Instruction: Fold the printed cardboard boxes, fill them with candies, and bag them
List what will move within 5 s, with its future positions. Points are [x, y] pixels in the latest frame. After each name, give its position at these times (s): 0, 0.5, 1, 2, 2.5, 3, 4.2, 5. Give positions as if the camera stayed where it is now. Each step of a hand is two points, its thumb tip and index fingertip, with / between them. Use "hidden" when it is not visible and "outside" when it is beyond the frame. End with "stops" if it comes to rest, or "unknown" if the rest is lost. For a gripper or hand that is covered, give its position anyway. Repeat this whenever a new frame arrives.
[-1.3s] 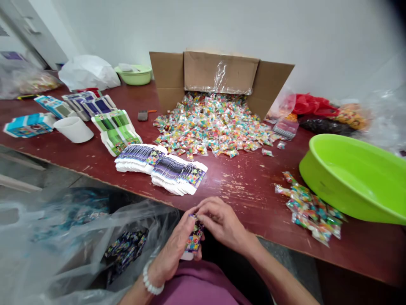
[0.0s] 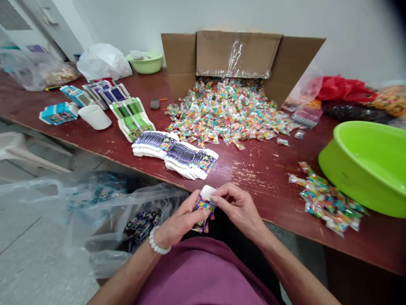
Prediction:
purple printed candy box: [203, 211] [198, 217] [196, 219] [194, 221] [181, 216] hidden hidden hidden
purple printed candy box: [206, 162] [206, 162] [206, 162] [206, 162] [206, 162] [208, 163] [200, 199] [200, 212]
left hand: [210, 208]/[213, 202] [200, 196]/[207, 200] [200, 193]/[207, 197] [199, 195]/[207, 203] [177, 193]/[189, 191] [149, 206]/[148, 198] [217, 237]/[219, 213] [213, 228]/[211, 227]
right hand: [214, 195]/[214, 200] [205, 204]/[204, 199] [203, 202]/[200, 201] [201, 211]/[195, 207] [179, 235]/[177, 196] [204, 165]/[214, 154] [191, 212]/[196, 183] [203, 213]/[207, 210]

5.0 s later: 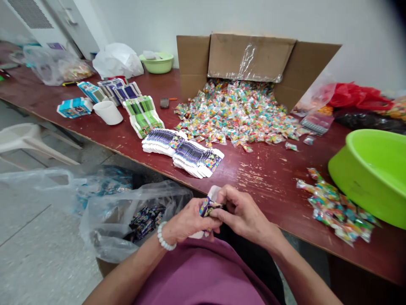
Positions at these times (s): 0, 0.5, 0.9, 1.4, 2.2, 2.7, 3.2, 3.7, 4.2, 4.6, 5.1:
purple printed candy box: [209, 209] [210, 202] [208, 210] [206, 212] [203, 211] [202, 216] [192, 223] [194, 208] [201, 214] [199, 218] [199, 217]
small clear candy packet: hidden hidden hidden hidden hidden [246, 147] [243, 144] [226, 179] hidden hidden hidden
left hand: [221, 225]/[219, 224] [212, 203]/[203, 187] [208, 204]/[208, 193] [207, 199]/[209, 196] [202, 191]/[212, 212] [203, 193]/[212, 194] [193, 220]/[193, 214] [199, 211]/[201, 208] [202, 195]/[213, 202] [201, 196]/[209, 201] [198, 190]/[212, 196]
right hand: [213, 210]/[217, 207] [216, 192]/[218, 186] [218, 193]/[216, 197] [218, 196]/[215, 197] [208, 193]/[212, 196] [206, 201]/[207, 206] [243, 149]/[243, 146] [232, 174]/[229, 173] [220, 190]/[218, 181] [207, 201]/[205, 199] [203, 200]/[205, 203]

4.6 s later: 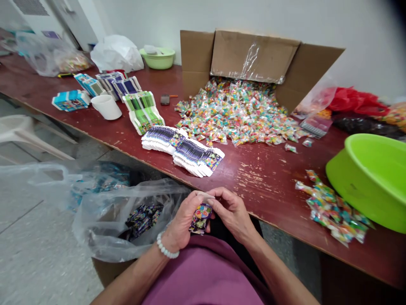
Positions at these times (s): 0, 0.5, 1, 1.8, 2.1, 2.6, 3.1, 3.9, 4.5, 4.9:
purple printed candy box: [200, 217] [201, 216] [192, 211] hidden hidden hidden hidden hidden hidden hidden
purple printed candy box: [213, 159] [213, 159] [213, 159] [214, 161] [209, 195] [212, 194] [208, 200] [209, 210] [206, 215] [207, 213]
left hand: [203, 195]/[210, 200] [199, 188]/[213, 195] [193, 190]/[202, 186] [163, 192]/[162, 183] [207, 201]/[214, 197] [225, 229]/[223, 211] [224, 209]/[221, 209] [209, 198]/[208, 193] [205, 191]/[216, 192] [205, 188]/[218, 192]
right hand: [208, 200]/[206, 198] [204, 199]/[206, 202] [193, 216]/[197, 197] [219, 156]/[227, 153] [220, 176]/[221, 174] [198, 210]/[204, 191] [210, 193]/[203, 190] [215, 190]/[215, 193] [217, 198]/[217, 202] [214, 195]/[213, 197]

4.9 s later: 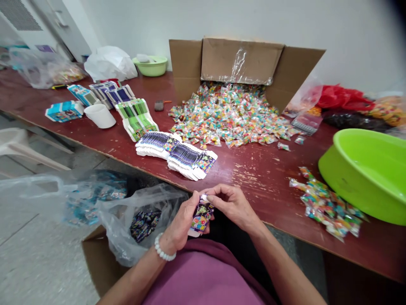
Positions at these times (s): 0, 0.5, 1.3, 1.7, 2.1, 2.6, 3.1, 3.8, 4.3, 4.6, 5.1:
purple printed candy box: [201, 217] [198, 218] [167, 240] [198, 203] [205, 211] [199, 214] [197, 214] [178, 210] hidden hidden hidden
purple printed candy box: [205, 162] [205, 162] [205, 162] [205, 162] [205, 162] [205, 162] [205, 162] [205, 162] [205, 165] [209, 174] [201, 196]
small clear candy packet: hidden hidden [230, 148] [232, 171] [214, 197] hidden hidden hidden hidden hidden hidden
left hand: [198, 192]/[212, 195] [198, 193]/[209, 192] [167, 245]/[173, 232] [204, 204]/[205, 199] [211, 196]/[216, 201] [201, 192]/[207, 199] [198, 191]/[207, 198] [182, 194]/[189, 192] unknown
right hand: [207, 198]/[206, 201] [203, 206]/[200, 208] [235, 153]/[232, 151] [238, 165]/[238, 164] [218, 193]/[213, 197] [206, 198]/[204, 199] [200, 200]/[202, 202] [203, 182]/[203, 179] [207, 161]/[215, 157] [215, 159]/[218, 160] [189, 212]/[197, 184]

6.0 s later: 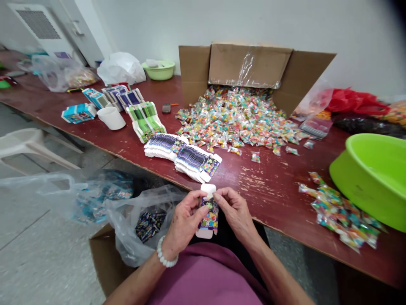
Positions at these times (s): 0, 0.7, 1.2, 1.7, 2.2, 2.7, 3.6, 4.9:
purple printed candy box: [208, 213] [202, 216] [200, 217] [205, 227] [179, 220] [201, 209] [198, 216] [199, 219]
small clear candy packet: [256, 157] [256, 157] [256, 157] [256, 157] [238, 172] [208, 197] hidden hidden
left hand: [210, 207]/[208, 196] [200, 192]/[214, 204] [198, 192]/[210, 211] [208, 227]/[209, 221] [186, 228]/[187, 219] [208, 214]/[209, 202] [201, 193]/[209, 200] [198, 190]/[214, 196]
right hand: [214, 196]/[214, 199] [209, 199]/[207, 201] [207, 201]/[204, 205] [240, 164]/[237, 160] unknown

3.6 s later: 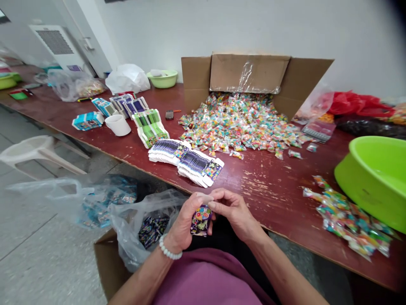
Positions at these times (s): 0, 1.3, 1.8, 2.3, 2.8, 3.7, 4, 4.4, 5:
purple printed candy box: [213, 169] [213, 169] [213, 169] [213, 170] [218, 172] [232, 183] [234, 186] [230, 186] [238, 179]
left hand: [203, 196]/[211, 204] [201, 194]/[216, 199] [204, 199]/[212, 194] [167, 206]/[164, 201] [182, 192]/[184, 182] [217, 183]/[214, 165] [230, 178]/[232, 179] [228, 170]/[238, 177] [234, 178]/[230, 173]
right hand: [209, 205]/[210, 204] [205, 208]/[206, 209] [202, 216]/[200, 211] [216, 169]/[221, 160] [228, 161]/[228, 163] [242, 168]/[243, 172] [243, 170]/[245, 172] [243, 172]/[243, 172] [258, 172]/[259, 173]

